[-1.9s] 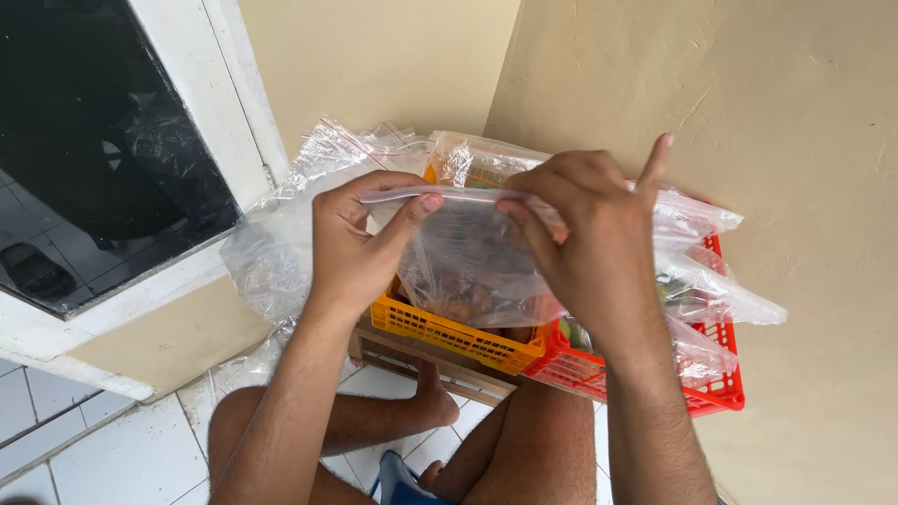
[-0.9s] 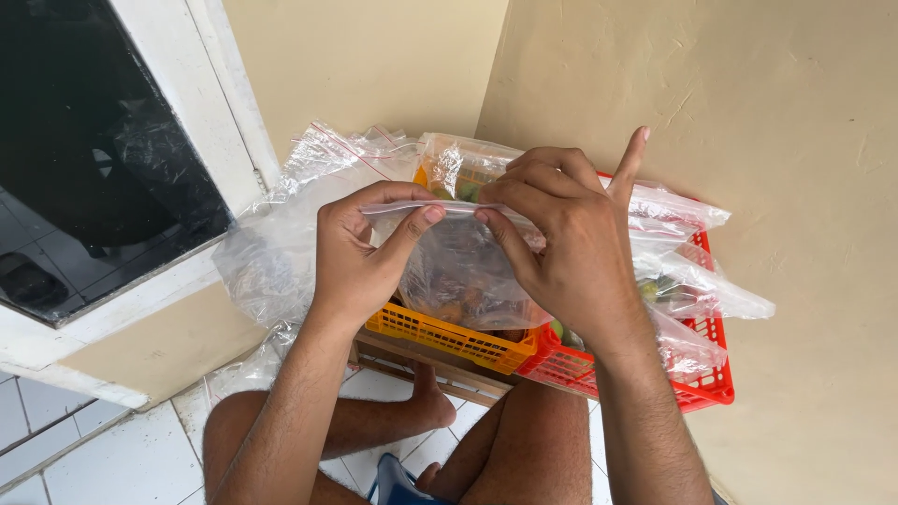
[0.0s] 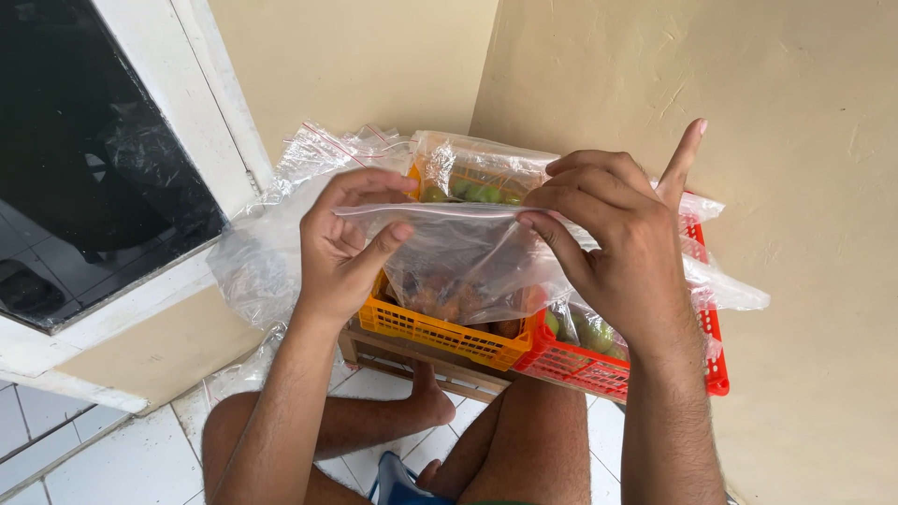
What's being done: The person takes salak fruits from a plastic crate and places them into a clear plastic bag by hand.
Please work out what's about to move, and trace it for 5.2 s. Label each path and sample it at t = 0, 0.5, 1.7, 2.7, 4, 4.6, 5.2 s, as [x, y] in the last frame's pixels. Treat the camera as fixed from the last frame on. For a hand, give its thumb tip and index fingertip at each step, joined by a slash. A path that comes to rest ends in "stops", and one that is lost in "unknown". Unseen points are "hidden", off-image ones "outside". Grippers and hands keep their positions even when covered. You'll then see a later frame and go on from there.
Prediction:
clear zip bag of salak fruits: [460, 264] [466, 273] [513, 261] [531, 262] [515, 251] [487, 250] [477, 253]
left hand: [409, 226]/[395, 183] [424, 247]/[430, 237] [512, 223]/[521, 173] [527, 203]/[528, 201] [452, 200]/[464, 192] [367, 221]/[356, 192] [366, 204]/[369, 199]
right hand: [518, 213]/[520, 211] [417, 325]/[478, 246] [548, 238]/[568, 218] [569, 208]/[572, 199] [650, 203]/[656, 214] [652, 196]/[639, 193] [631, 207]/[626, 203]

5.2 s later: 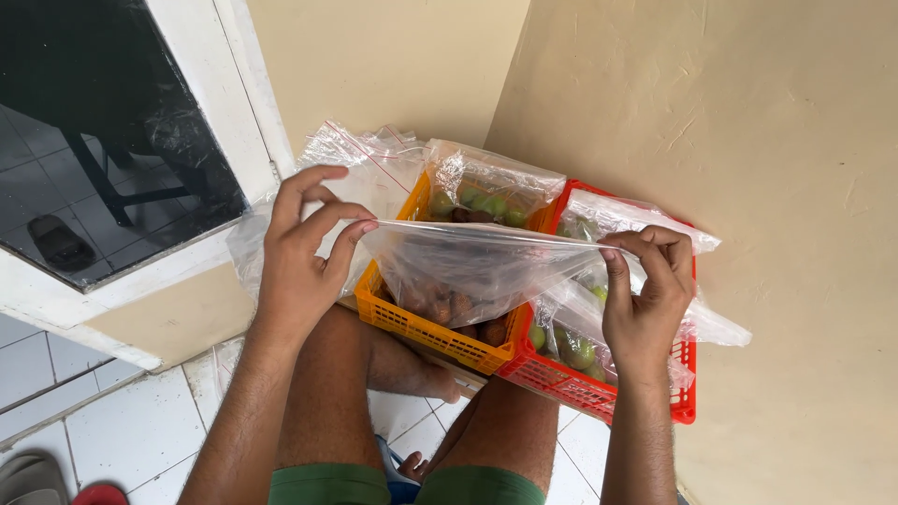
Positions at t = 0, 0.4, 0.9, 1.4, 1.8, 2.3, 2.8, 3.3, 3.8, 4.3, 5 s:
clear zip bag of salak fruits: [463, 271] [467, 270] [462, 275] [462, 271] [455, 278] [458, 275] [452, 282] [449, 287] [446, 283] [444, 293] [449, 298]
left hand: [368, 217]/[370, 214] [356, 212]/[364, 210] [365, 235]/[371, 234] [356, 227]/[365, 222] [366, 237]/[369, 239] [384, 269]/[376, 231] [357, 241]/[365, 234] [367, 259]/[379, 255] [387, 276]/[381, 254] [382, 256]/[390, 264] [431, 290]/[431, 286]
right hand: [611, 244]/[606, 239] [603, 247]/[594, 240] [571, 238]/[571, 231] [548, 268]/[563, 231] [566, 244]/[561, 239] [542, 272]/[554, 243] [562, 257]/[552, 246] [536, 272]/[534, 265] [523, 279]/[516, 257] [521, 269]/[517, 285] [465, 289]/[458, 291]

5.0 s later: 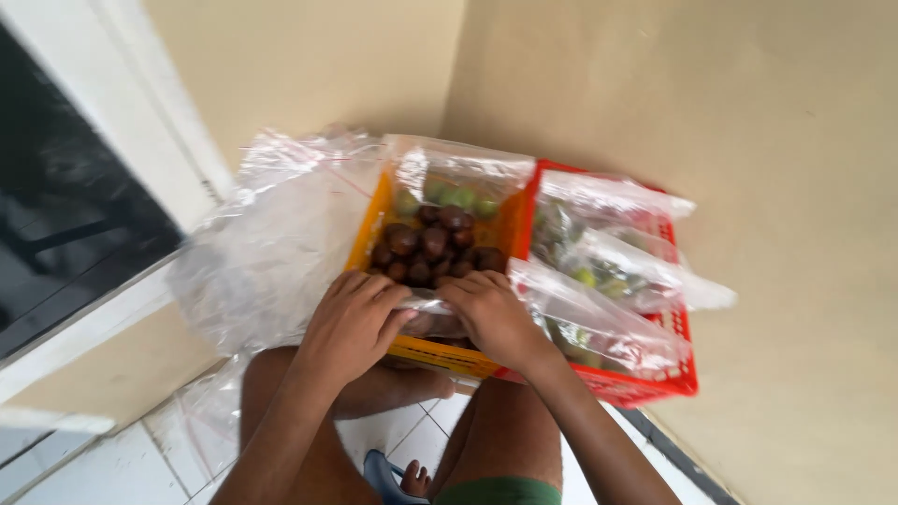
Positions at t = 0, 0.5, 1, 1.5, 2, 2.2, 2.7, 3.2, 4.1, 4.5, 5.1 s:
clear zip bag of salak fruits: [428, 314] [432, 312] [426, 315] [429, 285] [586, 188] [596, 212] [581, 221] [594, 221] stops
left hand: [407, 309]/[406, 303] [407, 295]/[403, 276] [413, 291]/[396, 304] [391, 264]/[402, 266] [356, 253]/[393, 265] [360, 252]/[396, 265] [365, 254]/[395, 267] [379, 257]/[399, 270] [376, 253]/[388, 260] [352, 216]/[333, 211] [327, 238]/[305, 223]
right hand: [445, 302]/[437, 304] [405, 350]/[419, 270] [450, 352]/[423, 282] [458, 280]/[414, 248] [644, 198]/[628, 151] [652, 235]/[641, 195] [669, 238]/[627, 202] [581, 207]/[573, 184] [441, 274]/[443, 275] [444, 255]/[442, 255] [445, 256]/[443, 255]

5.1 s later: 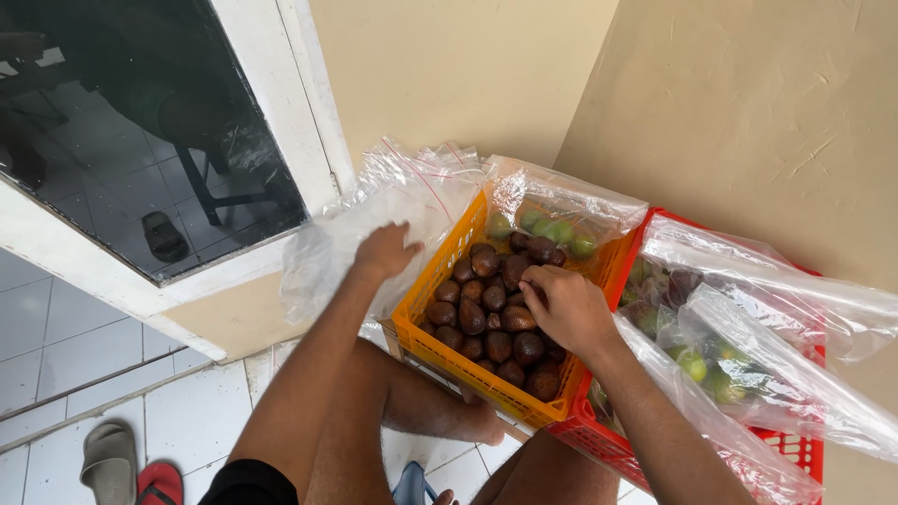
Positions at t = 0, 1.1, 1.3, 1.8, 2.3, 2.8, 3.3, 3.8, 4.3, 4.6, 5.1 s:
empty clear zip bag: [379, 231] [526, 213] [529, 220] [520, 234] [512, 257] [493, 267] [500, 265] [508, 278] [554, 274] [540, 263] [535, 283]
left hand: [421, 242]/[407, 224] [477, 264]/[500, 247] [476, 264]/[498, 247] [486, 268]/[496, 250] [500, 313]/[512, 305] [429, 247]/[449, 261] [473, 267]/[483, 282] [475, 286]/[490, 263] [498, 321]/[501, 298] [456, 259]/[467, 263] [473, 276]/[478, 280]
right hand: [526, 285]/[524, 284] [560, 249]/[561, 231] [567, 247]/[563, 228] [537, 271]/[546, 241] [508, 311]/[518, 312] [533, 324]/[547, 300] [536, 316]/[537, 303] [558, 318]/[549, 310] [645, 336]/[637, 335] [603, 333]/[596, 321] [641, 337]/[628, 333]

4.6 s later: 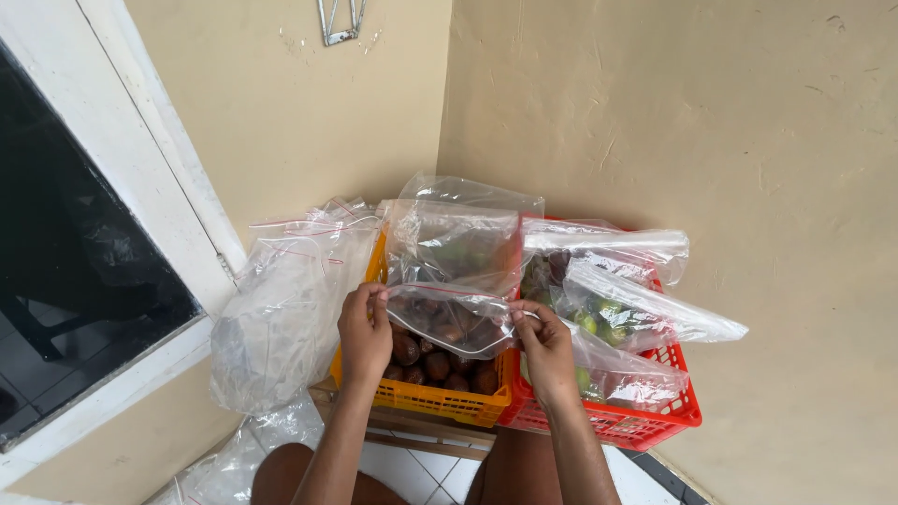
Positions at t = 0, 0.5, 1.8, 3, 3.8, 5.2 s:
empty clear zip bag: [452, 271] [452, 290] [434, 323] [433, 376] [441, 359] [433, 371]
left hand: [377, 292]/[388, 293] [396, 303]/[401, 306] [350, 323]/[347, 332] [360, 362]/[372, 353] [343, 345]/[356, 335] [363, 364]/[371, 352]
right hand: [516, 314]/[508, 307] [544, 310]/[534, 310] [518, 344]/[519, 315] [517, 362]/[506, 358] [526, 360]/[526, 345] [513, 373]/[501, 361]

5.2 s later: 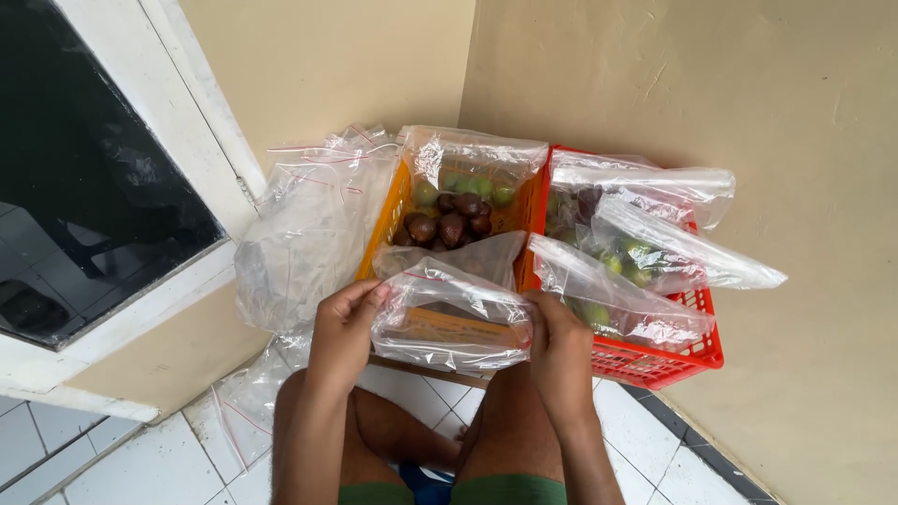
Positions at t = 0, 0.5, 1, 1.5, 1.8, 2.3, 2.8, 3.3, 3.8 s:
empty clear zip bag: [452, 302] [473, 274] [457, 296] [466, 287] [479, 277] [466, 267] [447, 315] [453, 284] [455, 274]
left hand: [382, 290]/[390, 279] [386, 286]/[394, 270] [347, 294]/[361, 277] [373, 294]/[383, 306] [399, 310]/[385, 290] [381, 285]/[375, 272] [363, 284]/[378, 280] [386, 319]/[352, 278] [399, 295]/[362, 301]
right hand: [533, 308]/[521, 296] [563, 324]/[557, 327] [570, 290]/[556, 290] [560, 313]/[558, 273] [557, 281]/[600, 291] [549, 307]/[545, 280] [545, 309]/[526, 296] [528, 320]/[538, 289] [531, 283]/[571, 279]

